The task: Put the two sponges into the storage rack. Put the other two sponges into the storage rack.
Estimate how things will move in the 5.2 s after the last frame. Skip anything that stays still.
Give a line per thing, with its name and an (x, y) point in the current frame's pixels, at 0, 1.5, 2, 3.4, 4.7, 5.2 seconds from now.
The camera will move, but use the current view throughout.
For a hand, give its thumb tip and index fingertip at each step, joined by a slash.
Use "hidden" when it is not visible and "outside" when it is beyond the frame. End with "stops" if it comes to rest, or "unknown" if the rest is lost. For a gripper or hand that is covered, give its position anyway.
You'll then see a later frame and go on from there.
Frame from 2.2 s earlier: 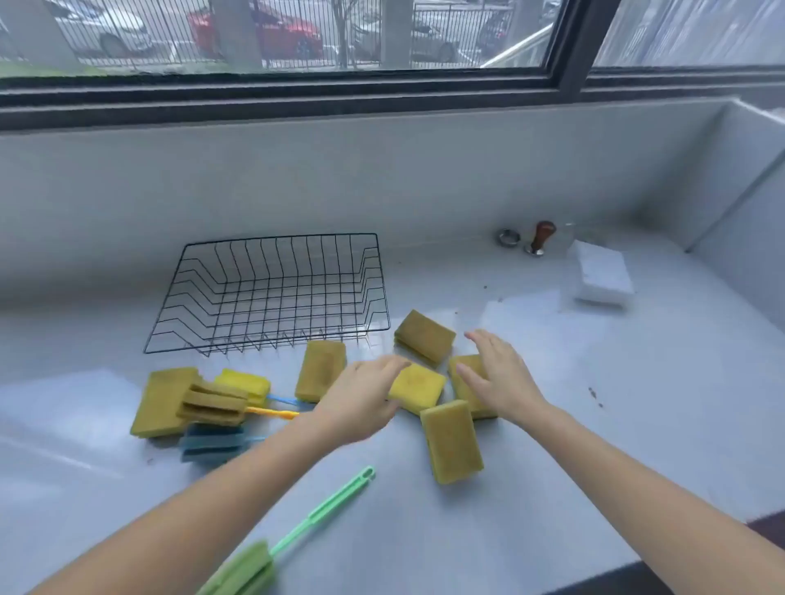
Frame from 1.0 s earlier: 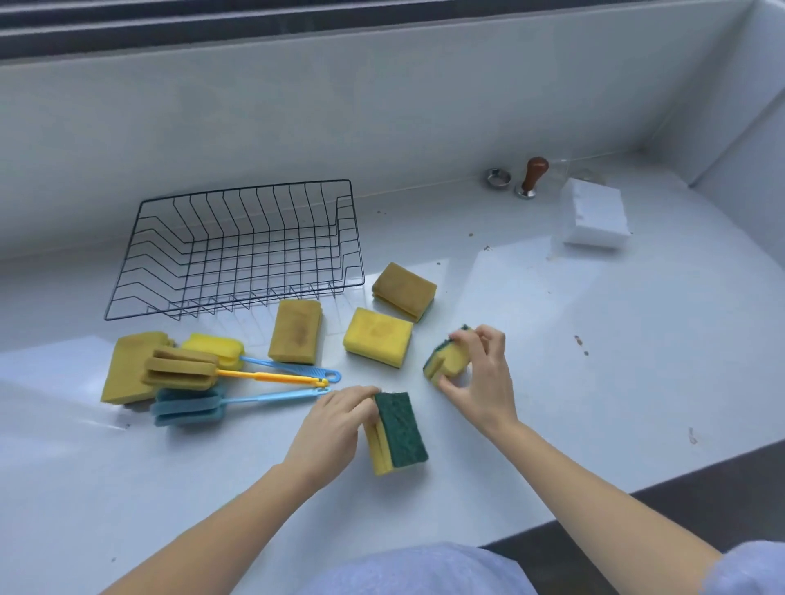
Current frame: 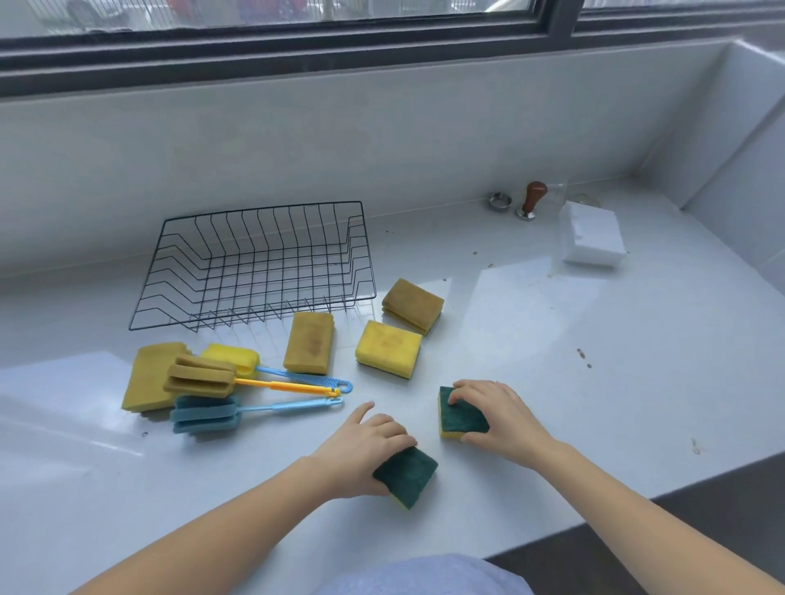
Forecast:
yellow sponge with green scouring pad: (402, 472) (215, 255) stops
yellow sponge with green scouring pad: (466, 412) (261, 250) (254, 244) (263, 244) stops
yellow sponge with green scouring pad: (309, 342) (309, 342) (309, 342) (313, 338) (311, 384) (338, 362)
yellow sponge with green scouring pad: (389, 348) (389, 348) (389, 348) (386, 349) (413, 364) (408, 361)
left hand: (389, 487)/(414, 441) (220, 266)/(217, 239) (220, 262)/(216, 235) (321, 341)/(292, 309) (323, 364)/(322, 345) (322, 382)/(315, 365)
right hand: (459, 436)/(451, 404) (267, 258)/(252, 245) (261, 253)/(245, 241) (359, 365)/(348, 323) (427, 391)/(428, 366) (400, 383)/(395, 352)

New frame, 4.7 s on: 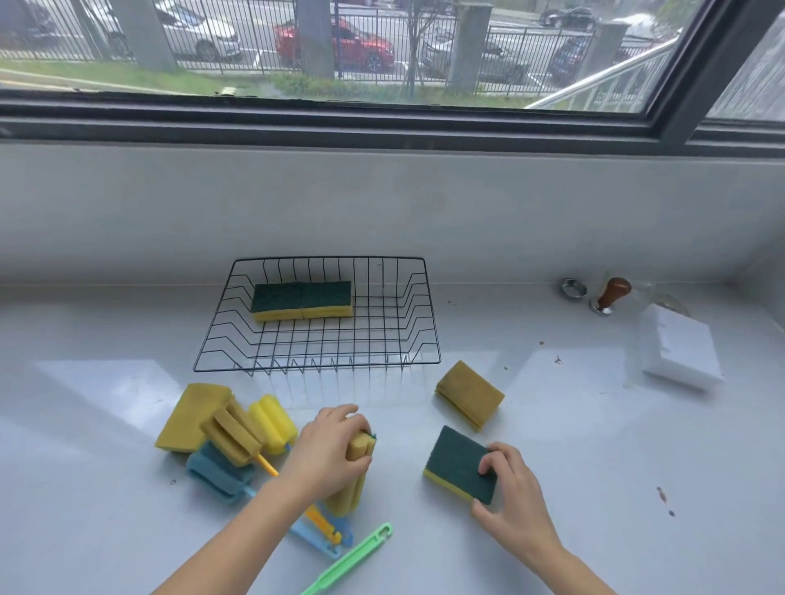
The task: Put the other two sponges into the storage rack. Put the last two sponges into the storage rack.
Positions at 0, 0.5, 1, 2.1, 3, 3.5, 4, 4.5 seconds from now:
yellow sponge with green scouring pad: (352, 472) (384, 452) (384, 457) (316, 299) (385, 282) stops
yellow sponge with green scouring pad: (461, 465) (457, 462) (459, 460) (378, 297) (383, 309) stops
yellow sponge with green scouring pad: (470, 394) (470, 394) (470, 394) (470, 394) (470, 394) (470, 394) (470, 394) (410, 495)
left hand: (368, 452)/(370, 428) (363, 470)/(359, 450) (368, 474)/(385, 434) (298, 314)/(312, 287) (375, 291)/(381, 276) (371, 302)/(381, 276) (377, 375)/(385, 352) (309, 510)/(319, 481)
right hand: (476, 507)/(481, 478) (447, 492)/(446, 450) (460, 487)/(447, 448) (380, 304)/(368, 285) (399, 288)/(393, 273) (403, 291)/(394, 280) (451, 348)/(459, 324) (413, 522)/(407, 456)

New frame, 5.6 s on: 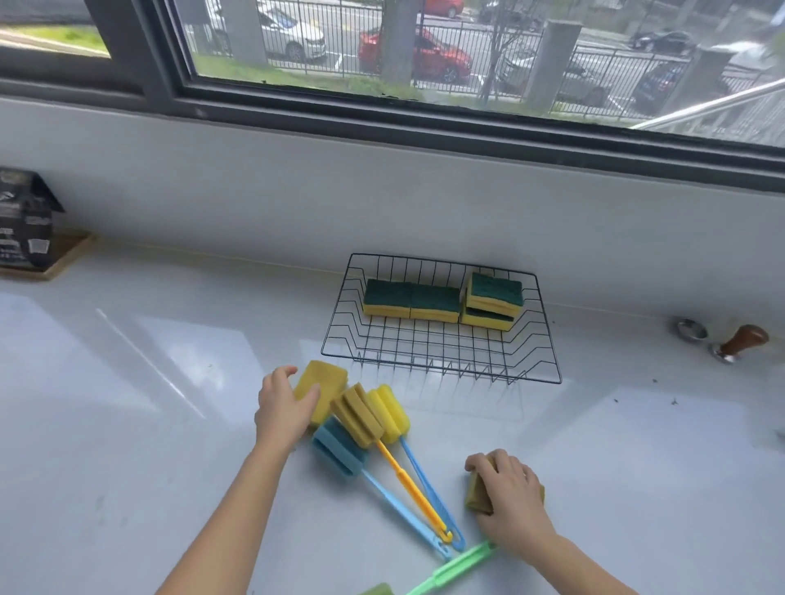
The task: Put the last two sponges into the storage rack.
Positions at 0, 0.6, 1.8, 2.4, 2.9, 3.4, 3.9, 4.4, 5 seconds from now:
yellow sponge with green scouring pad: (493, 491) (484, 485) (484, 481) (475, 478) (474, 372) (438, 278) (437, 280) (436, 282) (441, 286)
yellow sponge with green scouring pad: (319, 390) (288, 406) (274, 496) (281, 498) (313, 340) (395, 283) (400, 277) (399, 279) (391, 279)
left hand: (314, 386)/(294, 370) (301, 393)/(267, 390) (284, 522)/(230, 476) (272, 522)/(268, 492) (312, 359)/(312, 330) (388, 292)/(396, 273) (391, 285)/(401, 270) (390, 289)/(400, 275) (376, 324)/(383, 314)
right hand: (485, 507)/(468, 469) (462, 502)/(459, 463) (489, 514)/(501, 470) (476, 498)/(474, 473) (473, 382)/(475, 361) (441, 289)/(433, 270) (441, 292)/(432, 275) (445, 294)/(433, 277) (423, 344)/(418, 318)

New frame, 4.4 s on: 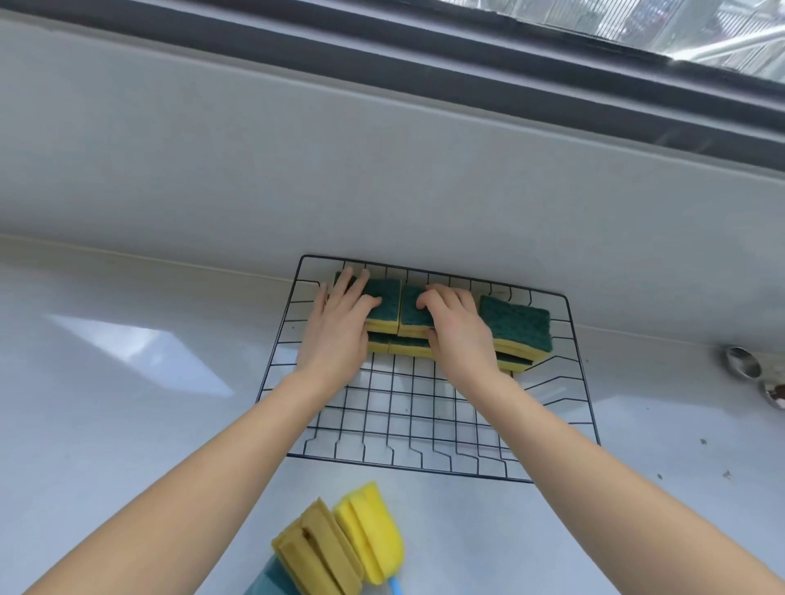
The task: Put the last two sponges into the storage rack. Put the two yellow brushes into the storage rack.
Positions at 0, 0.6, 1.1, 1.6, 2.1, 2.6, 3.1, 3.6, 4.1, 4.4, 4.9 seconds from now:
dark yellow sponge brush with orange handle: (329, 568) (329, 568) (329, 568) (344, 573) (333, 561) (371, 433) (375, 406) (373, 419) (391, 418) (384, 420) (385, 428)
bright yellow sponge brush with blue handle: (385, 563) (385, 563) (385, 563) (384, 563) (421, 553) (423, 381) (387, 374) (384, 379) (384, 383) (379, 381) (376, 379)
left hand: (358, 321)/(374, 298) (333, 441)/(345, 429) outside outside outside (402, 471)/(417, 457) (414, 377)/(413, 389) (404, 378)/(424, 380) (372, 413)/(379, 367) (364, 416)/(374, 397) (370, 416)/(367, 404)
right hand: (440, 329)/(423, 303) (412, 447)/(404, 404) outside outside outside (470, 425)/(446, 430) (434, 377)/(405, 389) (426, 386)/(403, 373) (472, 426)/(453, 410) (465, 414)/(457, 431) (465, 414)/(457, 413)

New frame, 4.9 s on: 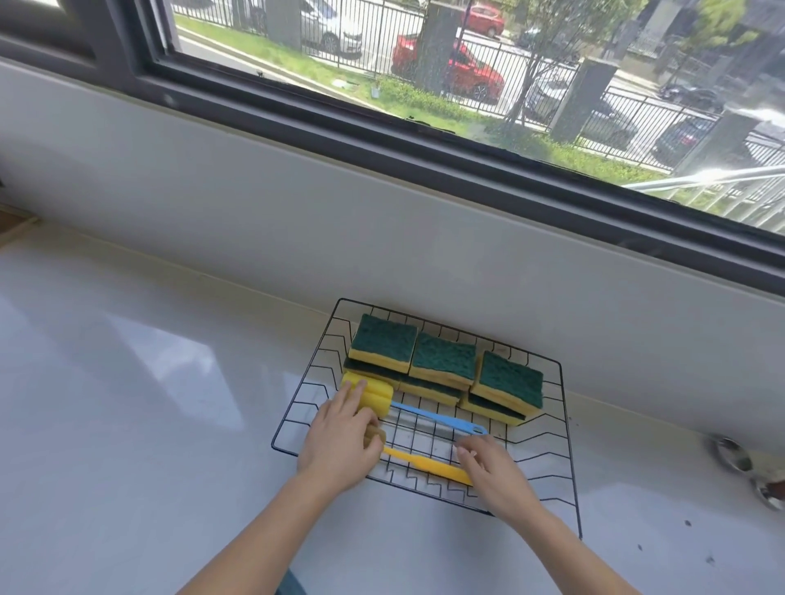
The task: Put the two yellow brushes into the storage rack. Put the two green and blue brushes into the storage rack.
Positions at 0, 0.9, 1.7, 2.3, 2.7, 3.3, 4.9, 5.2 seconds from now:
blue sponge brush with light blue handle: (291, 585) (291, 585) outside outside outside (426, 532) (403, 400) (402, 398)
green sponge brush with green handle: outside outside outside outside outside (374, 553) hidden (399, 440)
left hand: (378, 430)/(377, 422) (385, 550)/(402, 527) outside outside outside outside unknown
right hand: (459, 445)/(453, 446) (459, 517)/(436, 522) outside outside outside outside/(455, 591) (423, 409)/(415, 399) (434, 420)/(422, 407)

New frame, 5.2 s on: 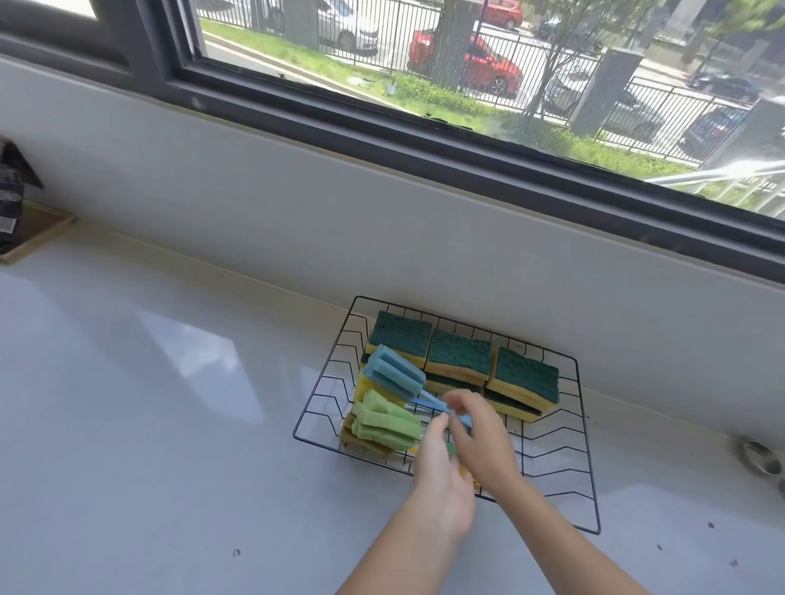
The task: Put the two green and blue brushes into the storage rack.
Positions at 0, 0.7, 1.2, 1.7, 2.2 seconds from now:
left hand: (454, 411)/(451, 410) (387, 413)/(373, 384) (387, 408)/(368, 384) (383, 400)/(358, 376) (387, 411)/(364, 383)
right hand: (449, 414)/(438, 401) (453, 463)/(440, 461) (461, 433)/(453, 431) (475, 424)/(472, 422) (465, 427)/(464, 420)

